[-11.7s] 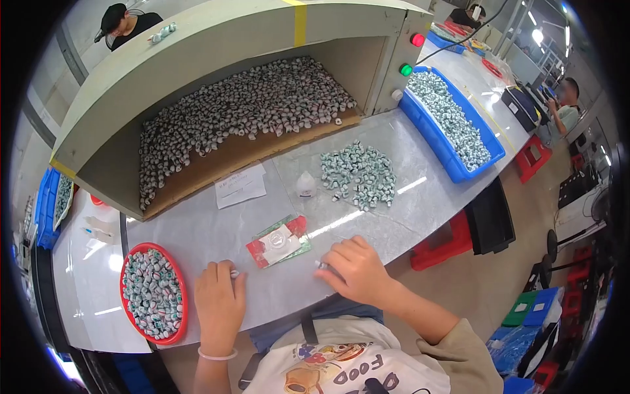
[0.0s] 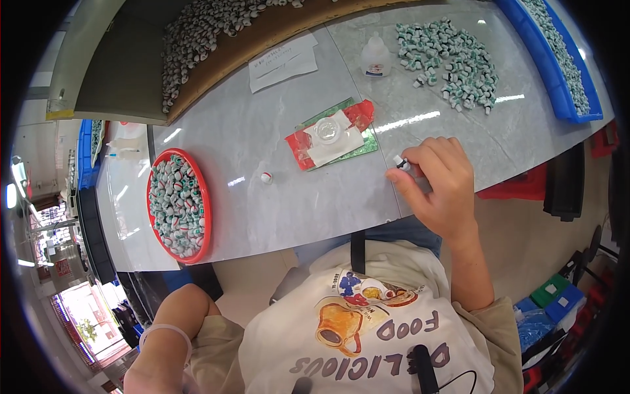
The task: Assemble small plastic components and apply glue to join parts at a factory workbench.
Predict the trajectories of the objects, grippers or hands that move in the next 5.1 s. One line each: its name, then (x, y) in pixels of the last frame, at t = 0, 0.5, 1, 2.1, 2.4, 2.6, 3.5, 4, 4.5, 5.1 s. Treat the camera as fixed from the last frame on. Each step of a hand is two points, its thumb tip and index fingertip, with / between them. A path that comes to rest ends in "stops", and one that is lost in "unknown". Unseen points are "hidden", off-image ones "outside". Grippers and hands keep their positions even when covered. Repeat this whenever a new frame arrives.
white figurine head with red stripe: (266, 177) (266, 177) (266, 177) (266, 181) (298, 206) (318, 215) (345, 224) (344, 224) (344, 225) (351, 226)
white, black and green figurine body: hidden (403, 164) (404, 163) (428, 157) (421, 164) (404, 171) (418, 156) (446, 144) (404, 123) (348, 124)

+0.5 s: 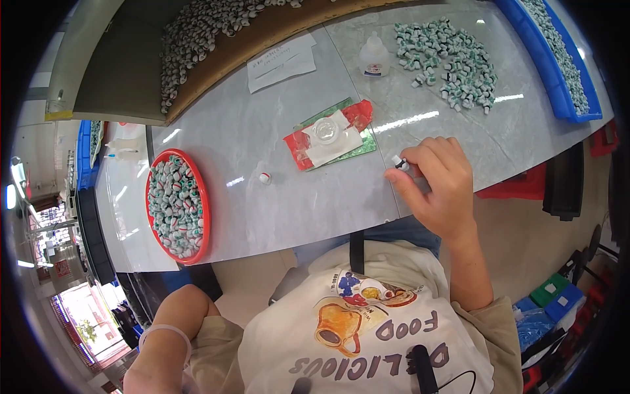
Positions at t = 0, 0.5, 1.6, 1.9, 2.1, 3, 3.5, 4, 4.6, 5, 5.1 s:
white figurine head with red stripe: (265, 177) (265, 177) (264, 181) (297, 206) (317, 215) (344, 224) (343, 224) (343, 225) (350, 226) stops
white, black and green figurine body: (402, 164) (403, 163) (427, 157) (420, 164) (403, 171) (417, 156) (445, 144) (403, 123) (347, 123) stops
right hand: (393, 175)/(411, 166) (395, 174)/(413, 165) (417, 164)/(426, 163) (407, 171)/(420, 168) (385, 189)/(404, 172) (413, 167)/(427, 151) (438, 159)/(451, 133) (400, 139)/(411, 104) (359, 132)/(338, 110) stops

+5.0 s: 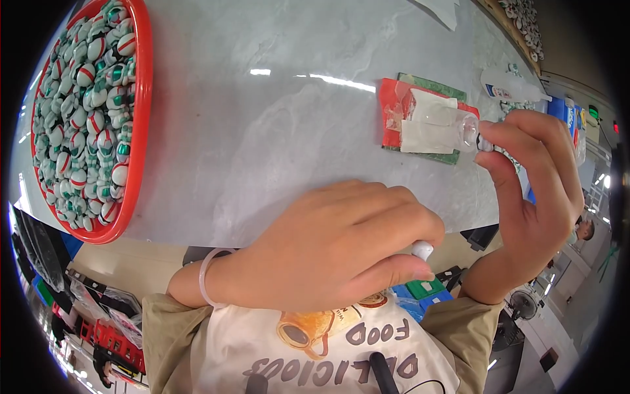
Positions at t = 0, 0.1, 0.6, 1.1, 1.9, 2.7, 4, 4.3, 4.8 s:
white figurine head with red stripe: (422, 250) (423, 248) (422, 252) (415, 237) (407, 243) (405, 244) (414, 222) (421, 231) hidden
white, black and green figurine body: (484, 143) (489, 142) (518, 217) (452, 254) (432, 250) (422, 245) (419, 236) (409, 243) hidden
left hand: (414, 275)/(428, 240) (414, 272)/(430, 237) (408, 281)/(420, 239) (404, 272)/(409, 217) (404, 263)/(405, 228) (395, 246)/(392, 243) (408, 259)/(417, 202) (424, 282)/(433, 213) (412, 205)/(401, 183)
right hand: (486, 154)/(502, 131) (488, 155)/(503, 132) (492, 218)/(522, 186) (420, 284)/(464, 238) (411, 271)/(446, 234) (403, 267)/(433, 229) (403, 245)/(441, 229) (399, 242)/(447, 234) (366, 278)/(394, 272)

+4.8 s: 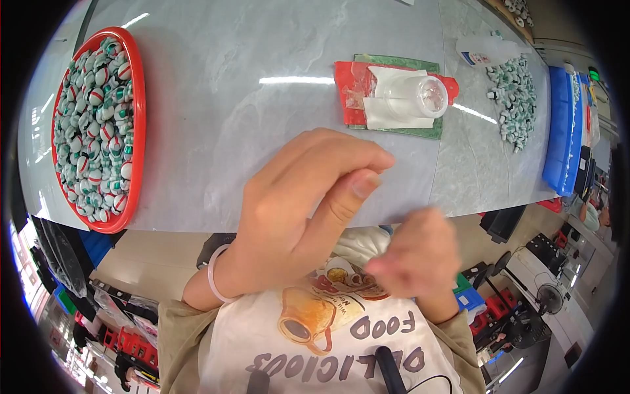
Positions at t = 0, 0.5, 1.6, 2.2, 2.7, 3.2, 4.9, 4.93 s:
white figurine head with red stripe: hidden hidden (412, 229) (400, 193) (401, 189) (402, 192) (415, 214) (414, 214)
white, black and green figurine body: hidden hidden (425, 231) (403, 214) (396, 204) (396, 209) stops
left hand: (376, 177)/(372, 160) (368, 171)/(378, 156) (382, 221)/(385, 198) (382, 209)/(399, 175) (393, 222)/(413, 169) (407, 238)/(408, 169) (405, 231)/(394, 202) (405, 232)/(395, 203)
right hand: (358, 266)/(386, 258) (366, 138)/(360, 124) (406, 237)/(421, 240) (392, 221)/(413, 227) (392, 205)/(427, 201) (391, 205)/(423, 204) (394, 217)/(412, 199) (394, 219)/(412, 199)

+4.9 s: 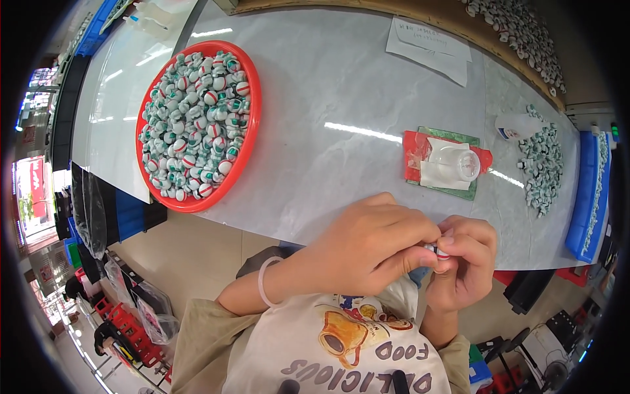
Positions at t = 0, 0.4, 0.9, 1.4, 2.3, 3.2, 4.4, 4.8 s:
white figurine head with red stripe: (442, 252) (440, 249) (443, 232) (447, 228) (435, 235) (435, 232) (432, 238) (264, 167)
white, black and green figurine body: (430, 247) (428, 245) (433, 235) (440, 233) (427, 236) (425, 234) (423, 250) (265, 185)
left hand: (433, 265)/(429, 243) (431, 264)/(430, 239) (434, 253)/(428, 229) (430, 249)/(434, 223) (430, 247)/(428, 230) (433, 254)/(419, 230) (430, 281)/(436, 226) (285, 195)/(275, 160)
right hand: (427, 253)/(442, 240) (435, 254)/(440, 238) (443, 234)/(451, 220) (450, 233)/(454, 218) (443, 236)/(444, 229) (435, 237)/(442, 216) (449, 249)/(448, 218) (462, 242)/(457, 226)

